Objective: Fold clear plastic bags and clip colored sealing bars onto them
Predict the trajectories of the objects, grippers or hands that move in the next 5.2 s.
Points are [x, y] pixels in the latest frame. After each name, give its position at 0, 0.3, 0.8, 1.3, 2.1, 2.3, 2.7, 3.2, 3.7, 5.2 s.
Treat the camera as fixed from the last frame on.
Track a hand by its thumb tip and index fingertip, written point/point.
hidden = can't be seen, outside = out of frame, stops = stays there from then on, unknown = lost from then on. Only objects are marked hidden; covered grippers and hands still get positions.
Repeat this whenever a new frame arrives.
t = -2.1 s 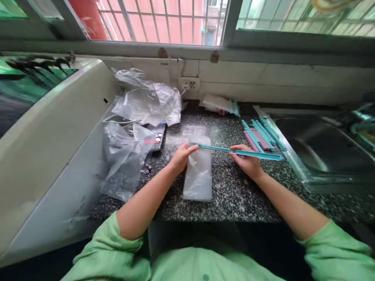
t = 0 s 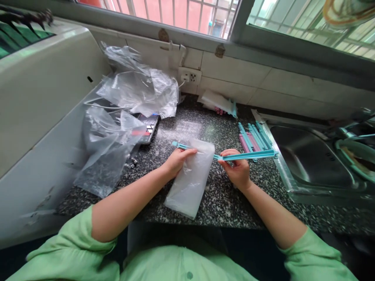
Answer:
clear plastic bag: [190, 179] [191, 181] [188, 182] [191, 183] [193, 183] [193, 185] [196, 186] [198, 187] [204, 176] [200, 178]
teal sealing bar: [221, 158] [222, 156] [204, 147] [197, 150] [199, 153] [200, 154] [202, 156] [205, 156] [213, 152] [207, 150]
left hand: [198, 150]/[198, 154] [200, 152]/[199, 155] [200, 154]/[199, 156] [201, 154]/[201, 155] [195, 145]/[190, 153] [198, 149]/[194, 154] [200, 150]/[197, 154] [200, 150]/[195, 156] [203, 158]/[197, 164] [203, 154]/[199, 154]
right hand: [219, 160]/[221, 159] [221, 160]/[221, 153] [221, 162]/[217, 156] [218, 162]/[213, 155] [218, 161]/[216, 154] [215, 161]/[216, 155] [216, 160]/[218, 164] [216, 160]/[218, 164] [223, 156]/[223, 159] [218, 154]/[218, 156]

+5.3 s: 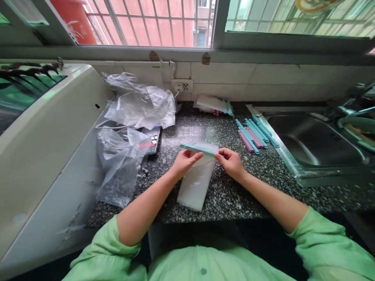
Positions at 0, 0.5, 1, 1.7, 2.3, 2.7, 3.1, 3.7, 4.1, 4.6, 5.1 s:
clear plastic bag: [198, 176] [196, 165] [196, 168] [206, 111] [212, 102] stops
teal sealing bar: [199, 151] [190, 144] [192, 145] [221, 107] [225, 105] stops
clear plastic bag: [121, 164] [121, 164] [121, 164] [121, 164] [121, 164] [121, 164] [121, 164] [121, 164] [122, 155] [129, 172] [169, 190]
left hand: [205, 153]/[201, 153] [191, 144]/[191, 144] [200, 146]/[197, 145] [194, 120]/[191, 120] [201, 110]/[191, 99] [200, 117]/[199, 111] [206, 187]/[220, 174] [159, 241]/[175, 231] [118, 169]/[115, 165] [94, 183]/[97, 187] [79, 233]/[104, 218]
right hand: [214, 154]/[215, 156] [205, 165]/[209, 169] [209, 147]/[207, 145] [223, 117]/[224, 118] [225, 110]/[227, 112] [224, 109]/[225, 111] [203, 129]/[205, 131] [162, 154]/[163, 155] [146, 139]/[149, 137] [154, 143]/[156, 147] [201, 149]/[203, 156]

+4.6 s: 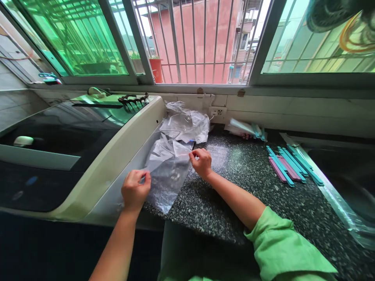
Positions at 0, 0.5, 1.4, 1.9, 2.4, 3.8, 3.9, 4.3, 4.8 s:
clear plastic bag: [167, 172] [197, 196] [224, 183] [235, 185] [239, 196] [238, 205] [238, 206] [238, 202] [235, 189]
white charging cable: hidden [175, 154] [160, 161] [166, 160] stops
left hand: [147, 173]/[147, 176] [141, 202]/[151, 200] [148, 175]/[153, 173] [208, 216]/[212, 200] [245, 253]/[248, 224] [206, 233]/[216, 227] [208, 237]/[223, 238] [214, 237]/[222, 233] [203, 204]/[206, 209]
right hand: [190, 153]/[191, 157] [229, 166]/[231, 173] [268, 156]/[265, 158] [274, 159]/[273, 158] [293, 180]/[295, 181] [268, 177]/[266, 177] [276, 182]/[271, 181] [348, 245]/[328, 235] [295, 178]/[297, 183]

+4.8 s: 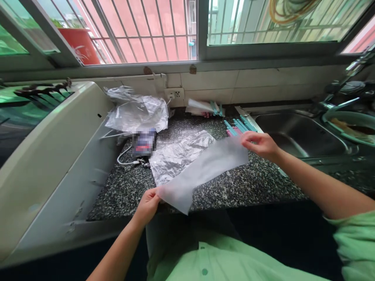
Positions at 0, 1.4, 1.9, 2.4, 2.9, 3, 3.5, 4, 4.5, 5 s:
clear plastic bag: [196, 166] [196, 153] [196, 156] [193, 160] [205, 183] [206, 189] [207, 185] [203, 183] [195, 162] [199, 155]
left hand: [167, 189]/[173, 192] [162, 173]/[162, 178] [164, 181]/[162, 179] [169, 191]/[173, 191] [202, 195]/[205, 190] [202, 188]/[206, 183] [168, 198]/[184, 183] [184, 194]/[189, 187] [182, 175]/[183, 171] [177, 165]/[169, 150]
right hand: [239, 142]/[242, 146] [234, 160]/[237, 163] [234, 160]/[236, 162] [229, 159]/[229, 160] [210, 210]/[209, 210] [216, 213]/[215, 213] [237, 191]/[232, 190] [229, 176]/[222, 172] [222, 167]/[224, 171] [223, 161]/[227, 168]

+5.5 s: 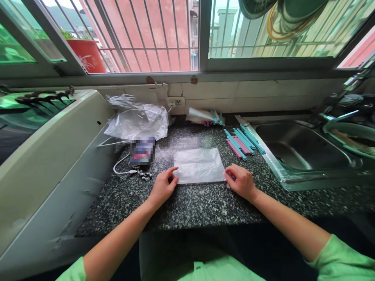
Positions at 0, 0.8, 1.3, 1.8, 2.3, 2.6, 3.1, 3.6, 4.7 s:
left hand: [177, 178]/[178, 169] [176, 176]/[177, 171] [174, 172]/[174, 170] [180, 183]/[183, 181] [178, 189]/[183, 177] [174, 179]/[181, 179] [174, 168]/[174, 166] [191, 175]/[194, 169] [202, 176]/[204, 168]
right hand: [225, 174]/[226, 177] [221, 178]/[218, 176] [215, 181]/[214, 176] [219, 180]/[218, 181] [221, 170]/[216, 171] [222, 172]/[217, 172] [218, 164]/[221, 170] [217, 165]/[222, 170] [207, 158]/[210, 166]

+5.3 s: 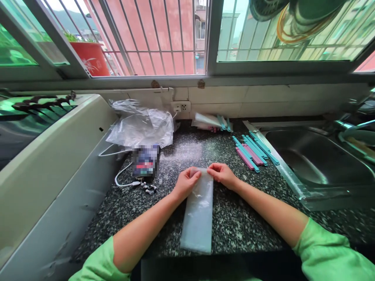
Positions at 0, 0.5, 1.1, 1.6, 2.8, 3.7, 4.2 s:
clear plastic bag: [198, 209] [199, 210] [199, 197] [201, 194] [195, 198] [194, 208] [189, 205]
teal sealing bar: [264, 148] [264, 148] [264, 148] [264, 148] [268, 144] [202, 170] [203, 169]
left hand: [203, 172]/[198, 178] [197, 170]/[196, 168] [196, 170]/[196, 171] [201, 175]/[200, 175] [198, 173]/[196, 176] [200, 178]/[196, 179] [193, 175]/[192, 174]
right hand: [205, 172]/[209, 176] [205, 173]/[208, 176] [202, 187]/[202, 187] [205, 180]/[208, 183] [269, 152]/[271, 152] [217, 176]/[215, 176] [219, 174]/[217, 173]

